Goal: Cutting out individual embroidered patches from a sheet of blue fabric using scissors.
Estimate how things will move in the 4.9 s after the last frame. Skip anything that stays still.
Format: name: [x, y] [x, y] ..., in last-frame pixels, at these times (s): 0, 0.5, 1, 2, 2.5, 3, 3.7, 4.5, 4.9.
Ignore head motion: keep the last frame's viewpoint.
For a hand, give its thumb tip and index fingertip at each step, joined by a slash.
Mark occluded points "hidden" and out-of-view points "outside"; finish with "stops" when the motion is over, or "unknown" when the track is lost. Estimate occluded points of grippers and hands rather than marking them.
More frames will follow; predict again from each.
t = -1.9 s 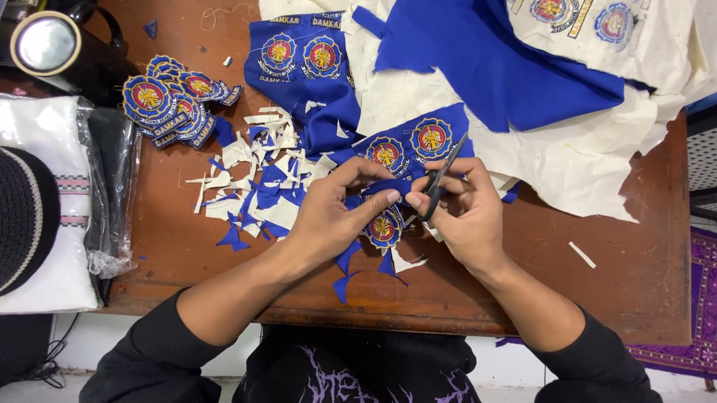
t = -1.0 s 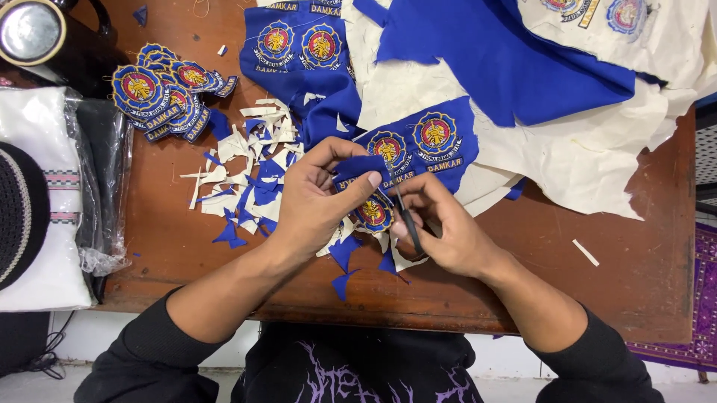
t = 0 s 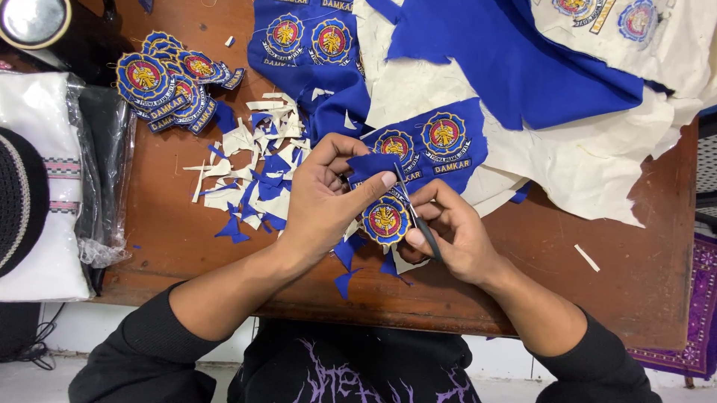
black-handled scissors: [417, 218] [420, 216] [418, 215] [416, 215] [417, 215] [416, 215] [415, 217] [414, 208] [463, 165]
left hand: [397, 178]/[374, 157] [396, 176]/[371, 162] [395, 174]/[372, 163] [393, 174]/[368, 162] [393, 174]/[370, 164] [391, 172]/[367, 163] [391, 176]/[363, 166] [388, 172]/[364, 163] [406, 202]/[382, 167]
right hand: [402, 238]/[401, 208] [416, 237]/[408, 215] [415, 238]/[407, 216] [413, 235]/[409, 215] [413, 235]/[409, 216] [410, 236]/[408, 214] [409, 234]/[408, 214] [405, 224]/[407, 207] [451, 177]/[452, 157]

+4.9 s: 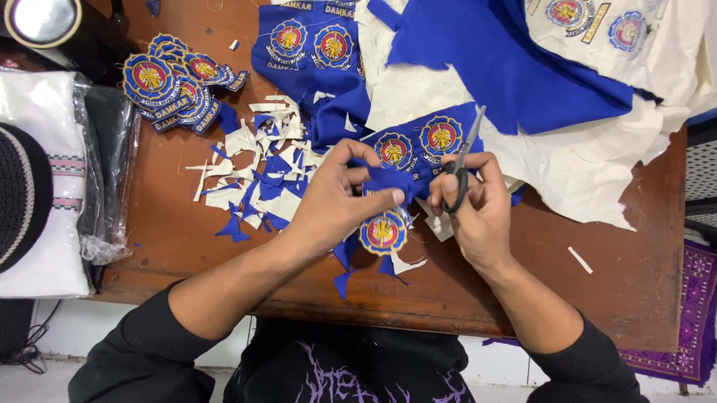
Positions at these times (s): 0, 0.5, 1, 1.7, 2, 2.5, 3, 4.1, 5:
black-handled scissors: [459, 166] [443, 187] [435, 188] [450, 177] [444, 180] [454, 177] [461, 179] [456, 183] [446, 190]
embroidered DAMKAR patch: [384, 221] [388, 226] [389, 243] [386, 204] [387, 208] [389, 193] [394, 196] [385, 185] [379, 185]
left hand: [404, 200]/[381, 166] [405, 220]/[395, 182] [411, 235]/[404, 193] [407, 199]/[390, 152] [405, 212]/[397, 165] [412, 197]/[393, 157] [403, 188]/[378, 159] [408, 190]/[396, 181] [400, 190]/[391, 198]
right hand: [447, 177]/[449, 158] [408, 208]/[429, 171] [404, 212]/[424, 172] [417, 195]/[440, 163] [415, 200]/[435, 165] [420, 191]/[440, 161] [423, 191]/[448, 159] [419, 196]/[448, 166] [405, 212]/[436, 169]

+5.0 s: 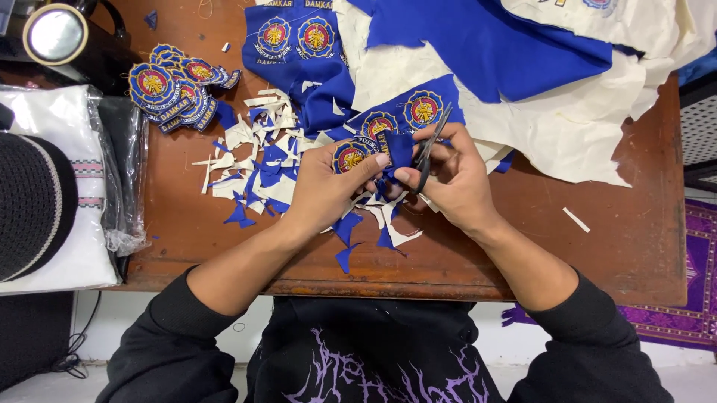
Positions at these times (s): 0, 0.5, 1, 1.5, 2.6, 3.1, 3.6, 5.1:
black-handled scissors: [426, 154] [419, 170] [413, 188] [406, 188] [401, 187] [399, 189] [398, 190] [402, 186]
embroidered DAMKAR patch: [364, 157] [362, 157] [335, 139] [337, 143] [346, 150] [347, 151] [349, 154] [350, 158]
left hand: [384, 160]/[377, 169] [386, 157]/[380, 169] [358, 135]/[358, 145] [362, 142]/[357, 152] [375, 152]/[368, 173] [377, 151]/[369, 174] [380, 155]/[372, 173] [380, 157]/[371, 177]
right hand: [390, 179]/[415, 136] [406, 167]/[425, 140] [403, 211]/[393, 179] [400, 203]/[392, 178] [394, 205]/[381, 184] [391, 201]/[382, 178] [387, 202]/[385, 179] [398, 208]/[382, 196]

